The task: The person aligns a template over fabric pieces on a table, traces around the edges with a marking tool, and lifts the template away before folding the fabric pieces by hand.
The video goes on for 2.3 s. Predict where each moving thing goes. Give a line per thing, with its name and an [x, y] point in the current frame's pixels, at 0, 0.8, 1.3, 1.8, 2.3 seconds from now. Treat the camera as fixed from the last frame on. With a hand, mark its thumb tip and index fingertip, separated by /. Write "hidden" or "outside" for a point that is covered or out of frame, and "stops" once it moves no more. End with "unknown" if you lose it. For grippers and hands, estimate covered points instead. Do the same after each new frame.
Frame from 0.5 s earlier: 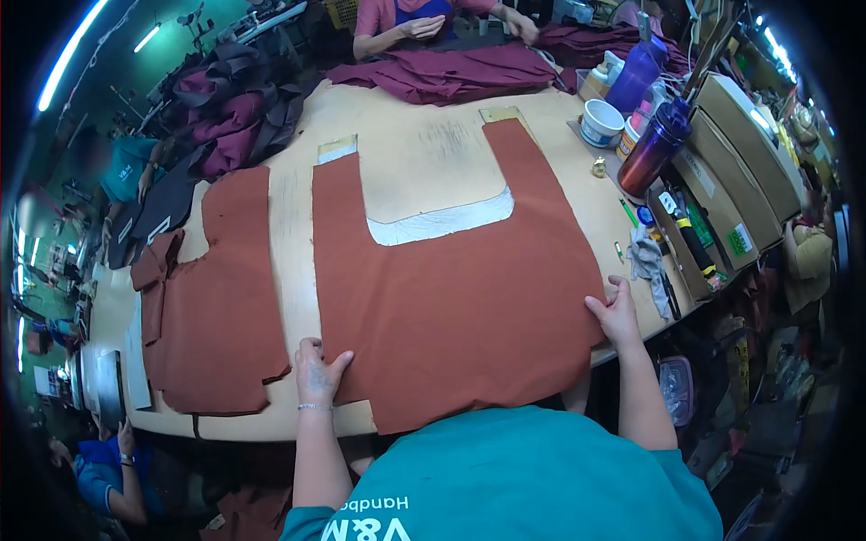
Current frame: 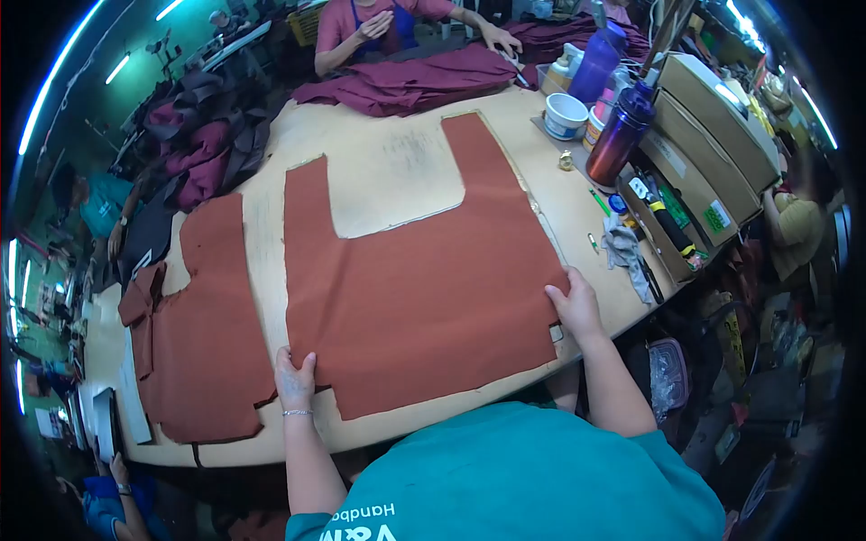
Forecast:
white bag template with yellow taped edge: [422, 218] [392, 235] [390, 237] [622, 222] [653, 178]
left hand: [313, 356]/[296, 348] [298, 362]/[280, 356] [284, 366]/[270, 360] [279, 368]/[269, 360] [342, 306]/[331, 290]
right hand: [552, 286]/[563, 269] [544, 261]/[550, 257] [560, 242]/[550, 235] [748, 164]/[731, 149] [791, 208]/[782, 184]

